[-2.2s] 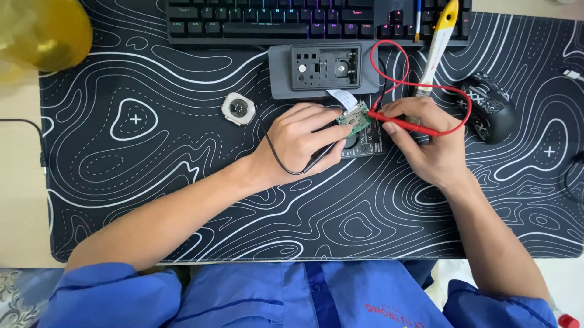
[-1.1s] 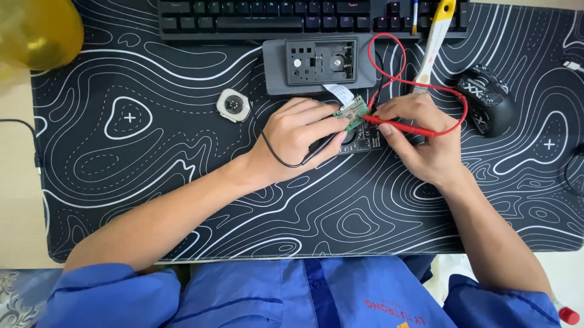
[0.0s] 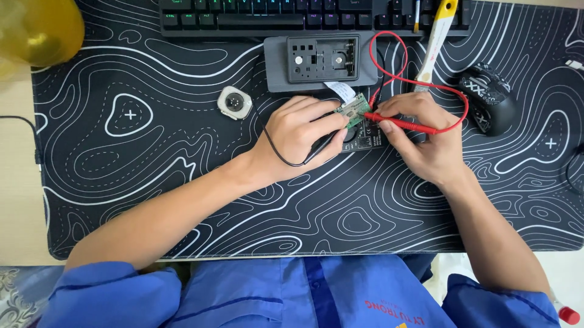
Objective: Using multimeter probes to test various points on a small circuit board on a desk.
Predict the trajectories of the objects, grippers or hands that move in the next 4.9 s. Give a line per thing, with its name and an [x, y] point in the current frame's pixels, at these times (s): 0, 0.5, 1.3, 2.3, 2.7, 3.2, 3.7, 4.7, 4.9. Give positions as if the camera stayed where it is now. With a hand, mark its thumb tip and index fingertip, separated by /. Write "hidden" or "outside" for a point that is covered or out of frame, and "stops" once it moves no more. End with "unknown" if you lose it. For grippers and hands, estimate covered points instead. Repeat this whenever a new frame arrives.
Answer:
red multimeter probe: [399, 124] [399, 124] [401, 124] [451, 96] [452, 102] [401, 124] [400, 123] [513, 77] [500, 80]
right hand: [382, 121]/[384, 111] [382, 122]/[385, 112] [385, 123]/[388, 113] [437, 91]/[443, 87] [437, 95]/[440, 90] [382, 126]/[383, 115] [382, 124]/[383, 113] [496, 80]/[485, 69] [463, 108]/[476, 74]

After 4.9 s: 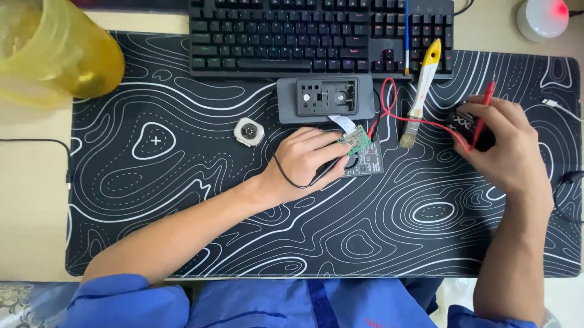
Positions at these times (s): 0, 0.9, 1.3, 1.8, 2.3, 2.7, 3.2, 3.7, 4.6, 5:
red multimeter probe: [482, 115] [470, 112] [472, 112] [475, 108] [470, 112] [471, 110] [480, 111] [481, 110] [444, 150] [401, 145]
black patterned computer mouse: [472, 125] [459, 121] [459, 121] [460, 119] [456, 121] [457, 120] [465, 117] [465, 117] [469, 123] [469, 123]
right hand: [452, 139]/[461, 109] [445, 128]/[448, 111] [446, 129]/[450, 109] [450, 123]/[454, 105] [446, 128]/[449, 109] [446, 127]/[450, 108] [453, 124]/[460, 108] [454, 125]/[460, 109] [444, 142]/[419, 156] [385, 146]/[370, 141]

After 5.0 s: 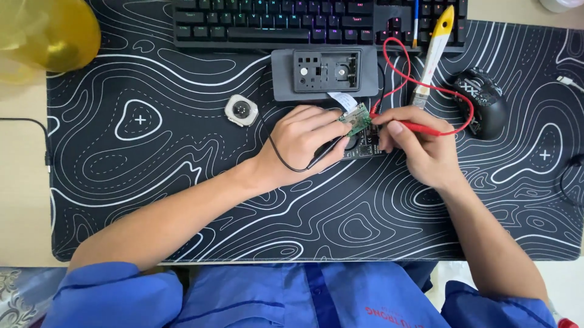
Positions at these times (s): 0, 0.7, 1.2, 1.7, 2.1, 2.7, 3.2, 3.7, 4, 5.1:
red multimeter probe: [407, 125] [396, 125] [397, 131] [393, 134] [393, 125] stops
right hand: [389, 125]/[373, 120] [375, 124]/[373, 110] [378, 127]/[374, 119] [376, 132]/[372, 120] [374, 122]/[368, 112] [374, 124]/[363, 119] [376, 123]/[366, 118] [380, 119]/[369, 116] stops

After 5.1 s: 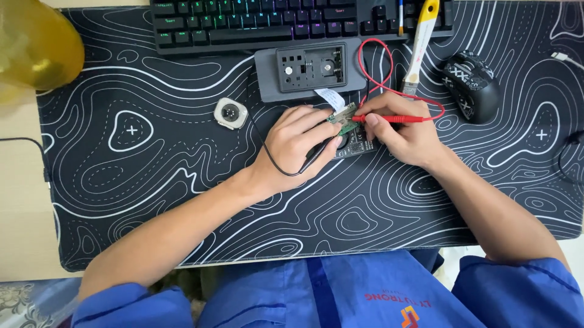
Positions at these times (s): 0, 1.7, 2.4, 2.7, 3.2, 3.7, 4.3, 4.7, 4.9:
red multimeter probe: [387, 118] [405, 142] [405, 142] [405, 142] [405, 142] [400, 146] [415, 125] [389, 111] [389, 110]

